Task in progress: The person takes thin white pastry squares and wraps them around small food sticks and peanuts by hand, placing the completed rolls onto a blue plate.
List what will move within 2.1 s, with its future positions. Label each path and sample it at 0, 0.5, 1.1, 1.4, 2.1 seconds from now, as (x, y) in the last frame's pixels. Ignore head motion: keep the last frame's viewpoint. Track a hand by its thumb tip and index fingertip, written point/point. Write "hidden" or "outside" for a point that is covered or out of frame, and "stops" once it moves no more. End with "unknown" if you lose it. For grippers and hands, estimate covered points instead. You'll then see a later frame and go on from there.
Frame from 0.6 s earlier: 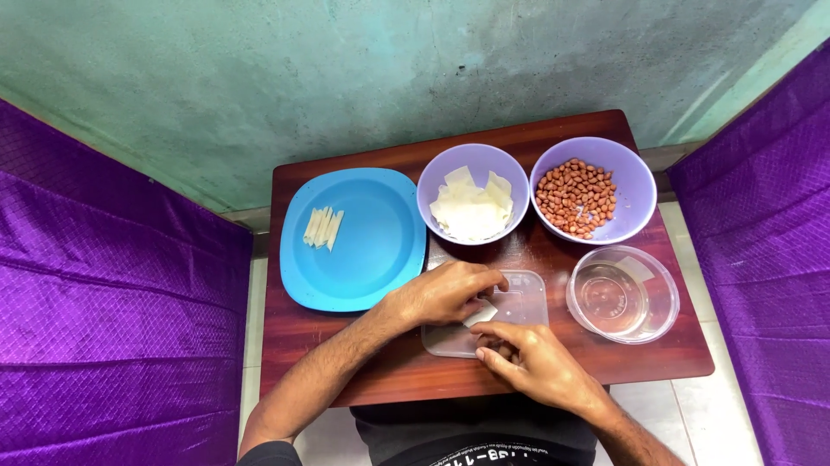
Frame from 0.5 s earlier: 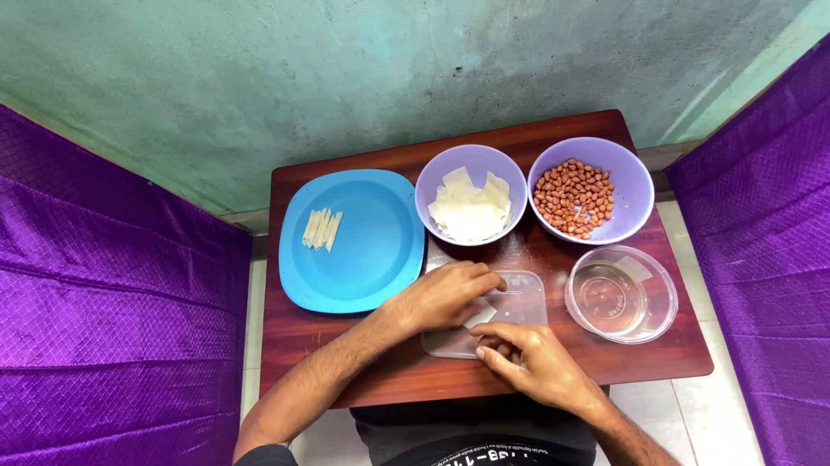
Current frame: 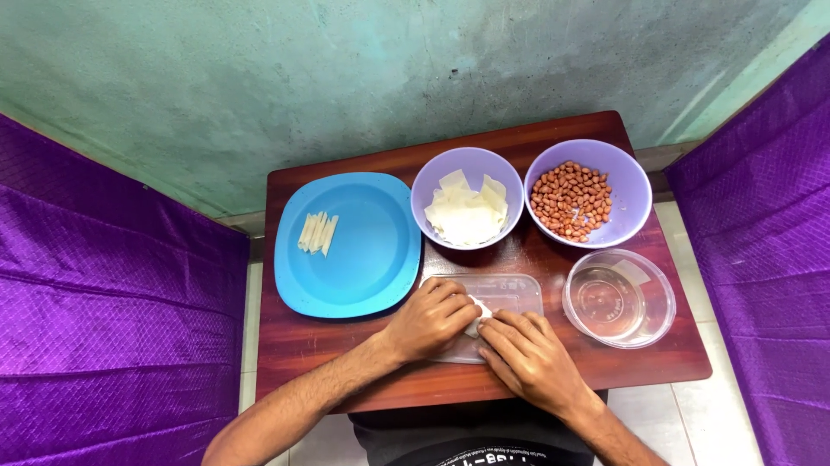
left hand: (473, 310)/(477, 311) (480, 322)/(469, 320) (475, 322)/(467, 322) (476, 325)/(467, 318) (477, 332)/(475, 322)
right hand: (480, 349)/(481, 330) (486, 346)/(483, 335) (482, 353)/(479, 321) (485, 352)/(483, 329) (588, 216)/(592, 215)

